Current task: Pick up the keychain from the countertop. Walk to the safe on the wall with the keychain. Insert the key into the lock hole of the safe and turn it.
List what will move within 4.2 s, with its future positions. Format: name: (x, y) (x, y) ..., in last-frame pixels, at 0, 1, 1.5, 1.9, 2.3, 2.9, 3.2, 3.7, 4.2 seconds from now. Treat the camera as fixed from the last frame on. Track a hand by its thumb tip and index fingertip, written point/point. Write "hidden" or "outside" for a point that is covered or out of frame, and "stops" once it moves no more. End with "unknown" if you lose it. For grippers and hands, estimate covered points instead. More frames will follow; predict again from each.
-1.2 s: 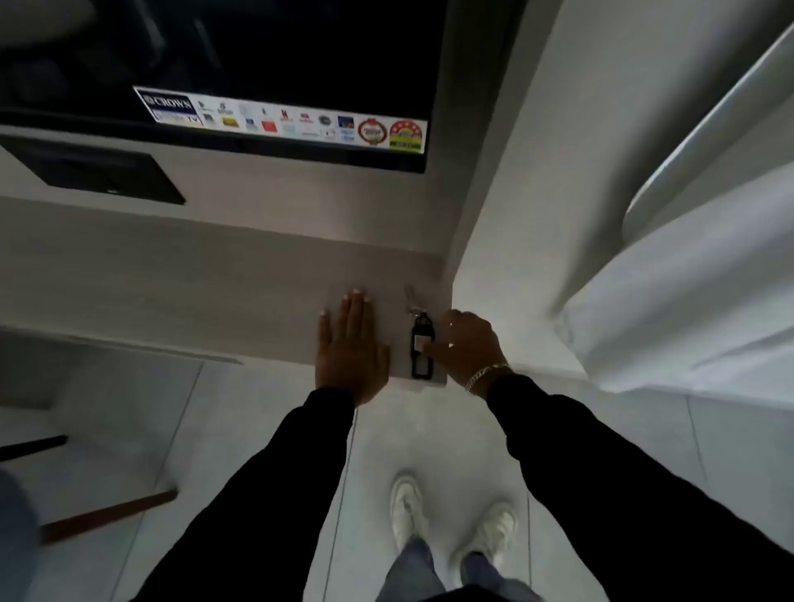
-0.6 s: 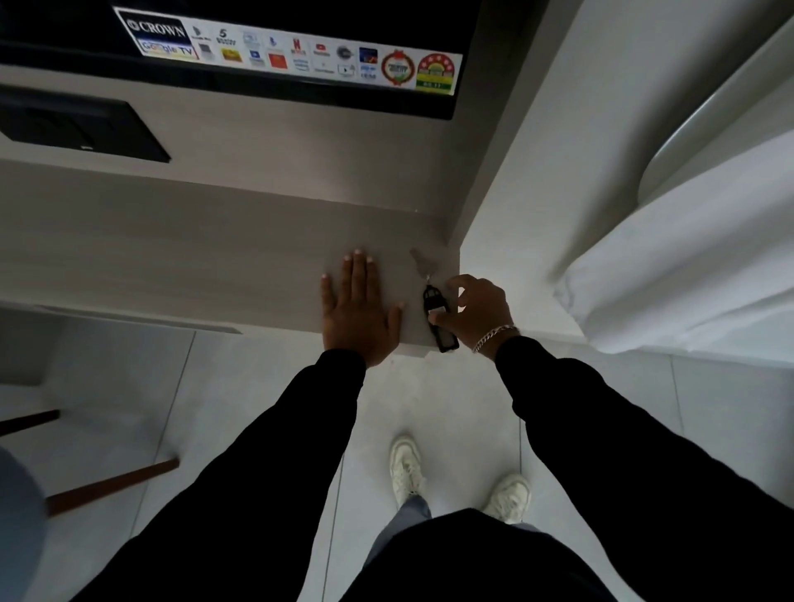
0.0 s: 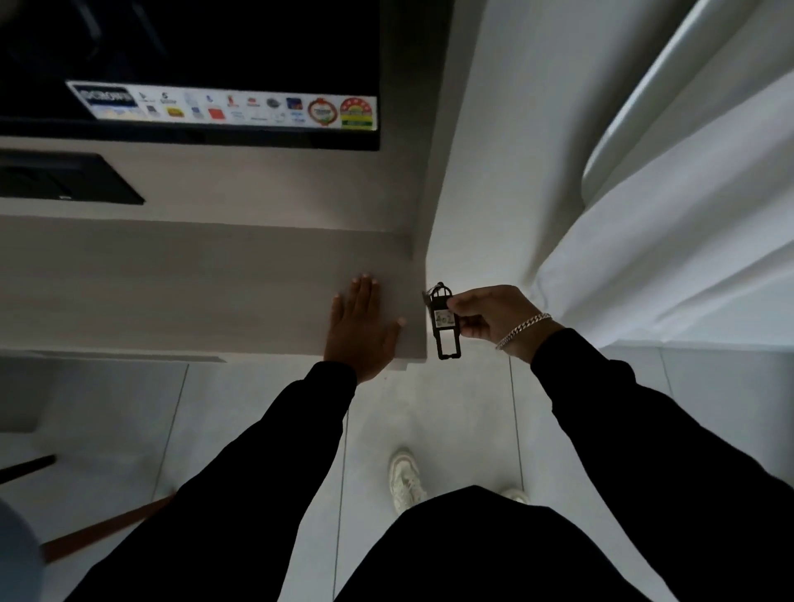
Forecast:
black key tag with keys: (443, 318) outside outside outside outside outside outside outside outside
left hand: (398, 319)/(370, 283) outside outside outside outside outside outside outside outside
right hand: (450, 307)/(450, 306) outside outside outside outside outside outside outside outside

